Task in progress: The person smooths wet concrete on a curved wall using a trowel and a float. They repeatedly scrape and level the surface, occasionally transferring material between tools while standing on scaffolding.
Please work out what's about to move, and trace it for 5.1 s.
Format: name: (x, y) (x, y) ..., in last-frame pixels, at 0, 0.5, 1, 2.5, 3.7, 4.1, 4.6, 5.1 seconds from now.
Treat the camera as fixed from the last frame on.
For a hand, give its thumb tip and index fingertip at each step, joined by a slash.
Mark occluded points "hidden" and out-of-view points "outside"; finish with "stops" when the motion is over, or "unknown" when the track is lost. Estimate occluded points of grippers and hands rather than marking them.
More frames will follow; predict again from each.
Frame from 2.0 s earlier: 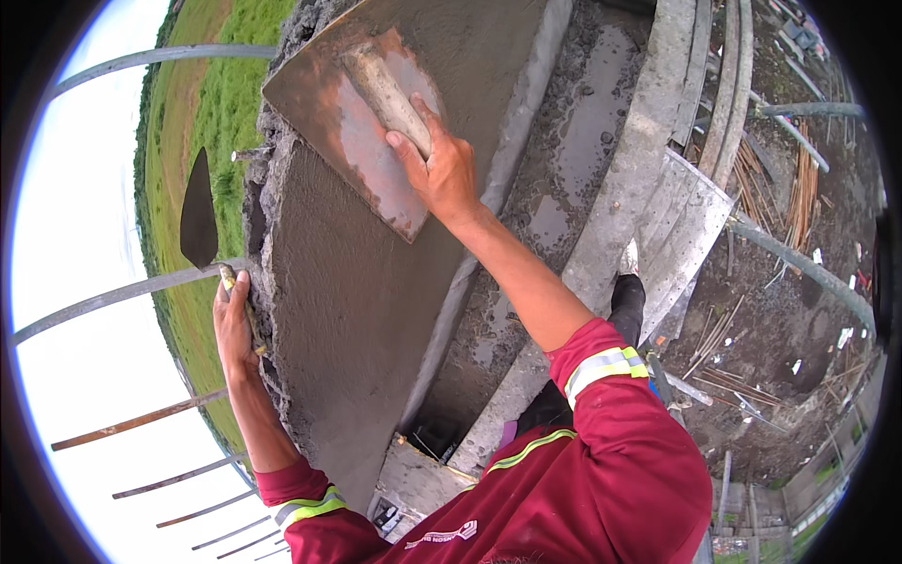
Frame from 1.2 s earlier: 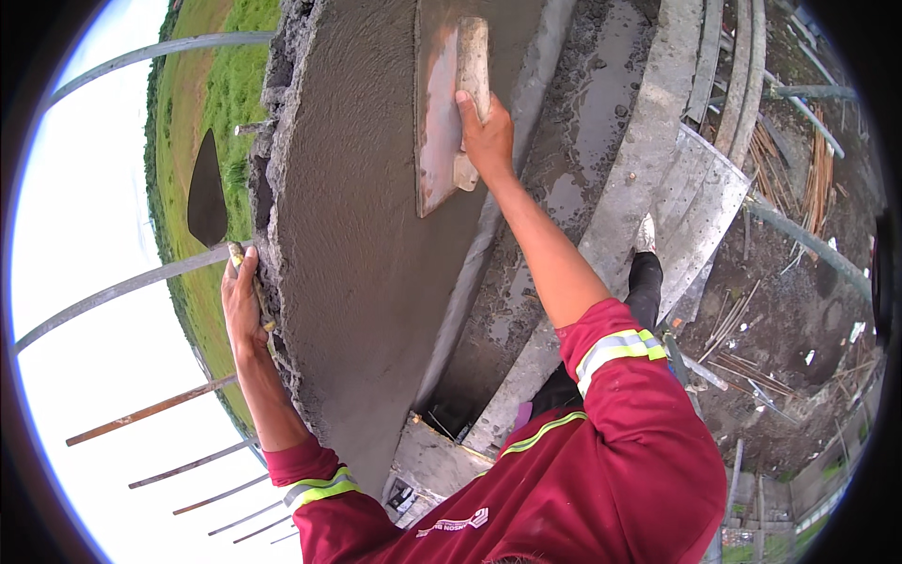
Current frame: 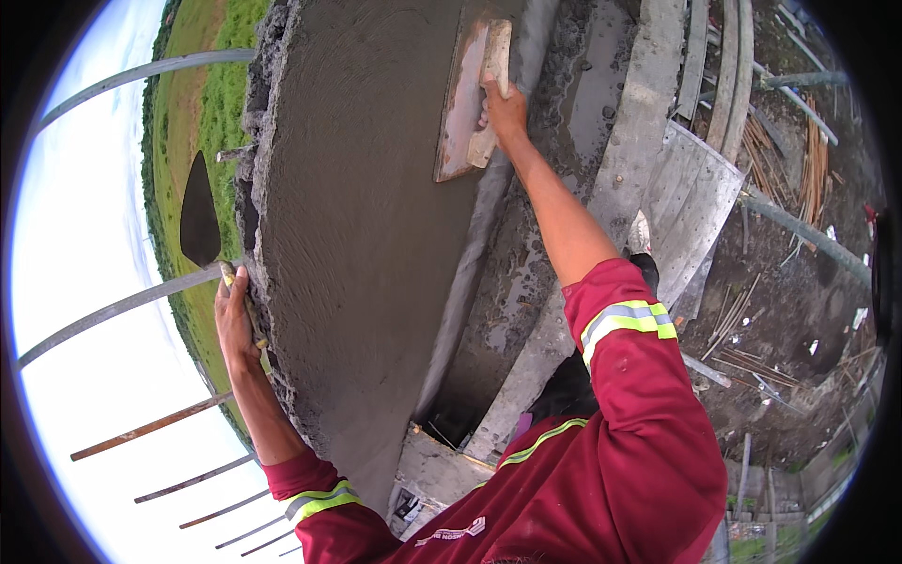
rectangular float with wooden handle: (474, 94) (340, 66) (458, 36) outside outside outside outside outside
pointed trowel with yellow handle: (200, 223) (203, 226) (172, 187) (213, 22) (206, 48) (205, 44) (212, 26) (213, 23)
left hand: (239, 268)/(250, 266) (240, 274)/(249, 271) (221, 224)/(233, 226) (249, 59)/(260, 71) (241, 87)/(242, 102) (241, 83)/(245, 100) (245, 62)/(250, 81) (247, 61)/(251, 78)
right hand: (486, 77)/(483, 90) (371, 93)/(393, 51) (471, 26)/(471, 37) outside outside outside outside outside

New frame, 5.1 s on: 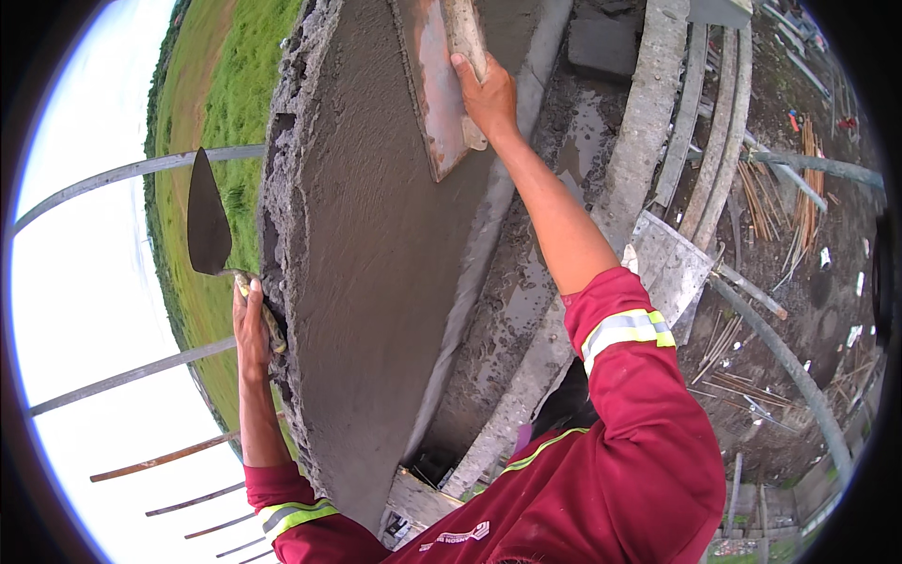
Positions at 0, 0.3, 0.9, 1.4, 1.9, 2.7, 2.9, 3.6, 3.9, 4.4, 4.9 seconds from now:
rectangular float with wooden handle: (441, 68) (462, 181) (414, 77) (453, 136) (312, 146) (461, 141) (416, 208) (344, 99) (449, 34) (483, 109) (419, 278)
right hand: (456, 60)/(471, 58) (471, 178)/(470, 184) (430, 56)/(444, 58) (464, 132)/(461, 137) (348, 180)/(368, 141) (475, 134)/(471, 140) (421, 216)/(428, 202) (369, 113)/(396, 81) outside (498, 97)/(496, 106) (430, 271)/(428, 276)

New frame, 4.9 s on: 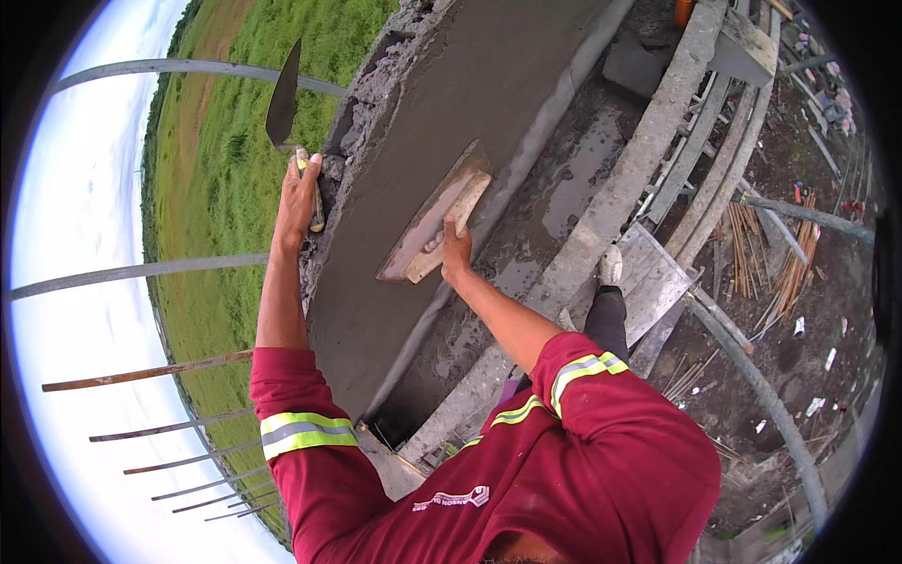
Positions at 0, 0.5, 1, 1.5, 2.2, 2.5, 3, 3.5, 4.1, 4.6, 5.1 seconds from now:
rectangular float with wooden handle: (437, 219) (454, 160) outside (581, 48) (571, 112) (673, 135) (684, 71) (583, 22) outside outside (668, 40)
pointed trowel with yellow handle: (283, 106) (283, 111) (277, 120) outside outside outside outside (339, 0) outside outside outside
left hand: (315, 157)/(296, 155) (315, 162)/(300, 161) (309, 164)/(294, 167) (386, 11)/(380, 28) (373, 22)/(353, 32) (391, 15)/(378, 29) (392, 17)/(378, 34) (367, 38)/(342, 55) (381, 25)/(363, 44) (382, 26)/(365, 41) outside/(351, 9)
right hand: (450, 213)/(445, 219) (482, 148)/(468, 152) outside (595, 41)/(588, 56) (581, 99)/(569, 112) (688, 131)/(665, 126) (691, 66)/(684, 77) (595, 17)/(588, 28) outside outside (679, 42)/(669, 57)

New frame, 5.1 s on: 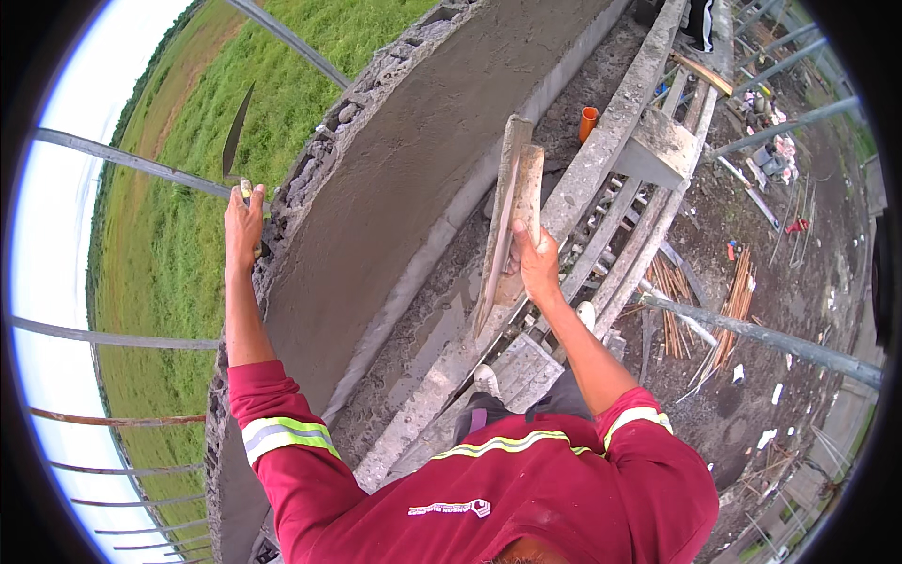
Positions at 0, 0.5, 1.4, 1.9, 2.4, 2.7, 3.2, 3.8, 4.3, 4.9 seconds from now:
rectangular float with wooden handle: (510, 219) (664, 322) (702, 263) (691, 227) (657, 197) (633, 156) (605, 187) (616, 140) (582, 158) (650, 200)
pointed trowel with yellow handle: (235, 141) (328, 42) (313, 62) (316, 64) (334, 23) (520, 183) (474, 176) (493, 211) (533, 194) (381, 182)
left hand: (258, 182)/(244, 186) (350, 66)/(339, 81) (332, 86)/(322, 103) (337, 87)/(326, 104) (388, 86)/(384, 98) (520, 236)/(503, 234) (476, 222)/(460, 219) (484, 267)/(469, 258) (513, 242)/(503, 223) (382, 235)/(377, 248)
right hand: (518, 225)/(511, 234) (666, 335)/(684, 320) (709, 271)/(721, 262) (703, 233)/(711, 225) (677, 204)/(683, 190) (656, 166)/(657, 154) (632, 198)/(629, 175) (626, 129)/(622, 139) (603, 155)/(595, 161) (662, 191)/(651, 199)

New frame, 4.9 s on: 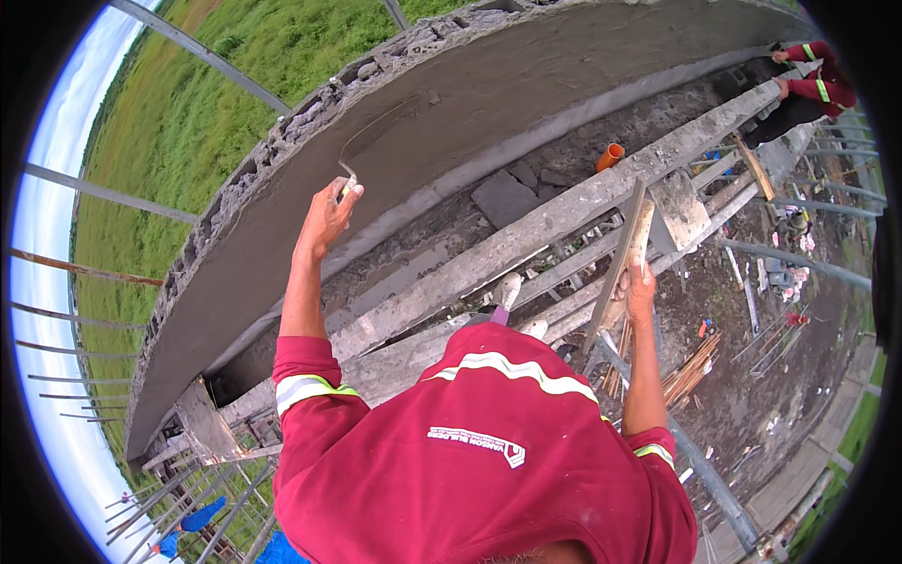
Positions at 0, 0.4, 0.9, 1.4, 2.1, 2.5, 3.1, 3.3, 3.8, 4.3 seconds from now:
rectangular float with wooden handle: (622, 261) (658, 213) (658, 207) (585, 256) (645, 250) (644, 212) (631, 197) (639, 193) (636, 224) (664, 263)
pointed trowel with yellow handle: (378, 141) (479, 219) (510, 236) (493, 160) (392, 130) (475, 179) (515, 196) (549, 191) (445, 138) (395, 154)
left hand: (359, 190)/(351, 198) (453, 269)/(442, 255) (485, 281)/(469, 261) (474, 215)/(460, 209) (368, 178)/(355, 190) (461, 242)/(450, 232) (498, 248)/(486, 241) (520, 246)/(506, 238) (417, 185)/(404, 186) (363, 204)/(349, 203)
right hand: (637, 259)/(624, 260) (664, 225)/(649, 216) (659, 219)/(643, 210) (600, 254)/(589, 252) (650, 251)/(638, 242) (667, 215)/(655, 199) (654, 210)/(641, 195) (656, 199)/(635, 182) (654, 217)/(638, 211) (671, 260)/(655, 257)

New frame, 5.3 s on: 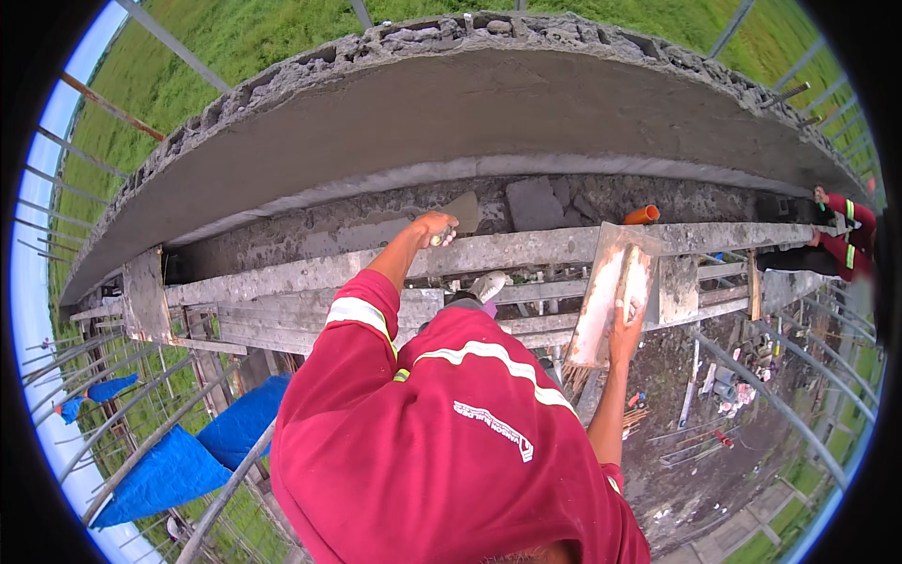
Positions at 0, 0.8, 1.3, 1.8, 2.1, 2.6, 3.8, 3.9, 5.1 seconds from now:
rectangular float with wooden handle: (616, 293) (378, 220) (257, 283) (279, 278) (246, 244) (220, 214) (227, 169) (232, 175) (173, 216)
left hand: (456, 219)/(454, 225) (365, 238)/(370, 239) (247, 298)/(258, 295) (265, 291)/(275, 288) (235, 254)/(249, 250) (210, 223)/(222, 220) (230, 181)/(226, 182) (232, 187)/(231, 187) (166, 223)/(176, 221)
right hand: (621, 305)/(629, 302) (466, 37)/(493, 32) (472, 13)/(500, 16) (481, 12)/(505, 15) (509, 12)/(534, 16) (564, 14)/(592, 19) (562, 17)/(587, 21) (560, 17)/(586, 21) (164, 141)/(188, 122)

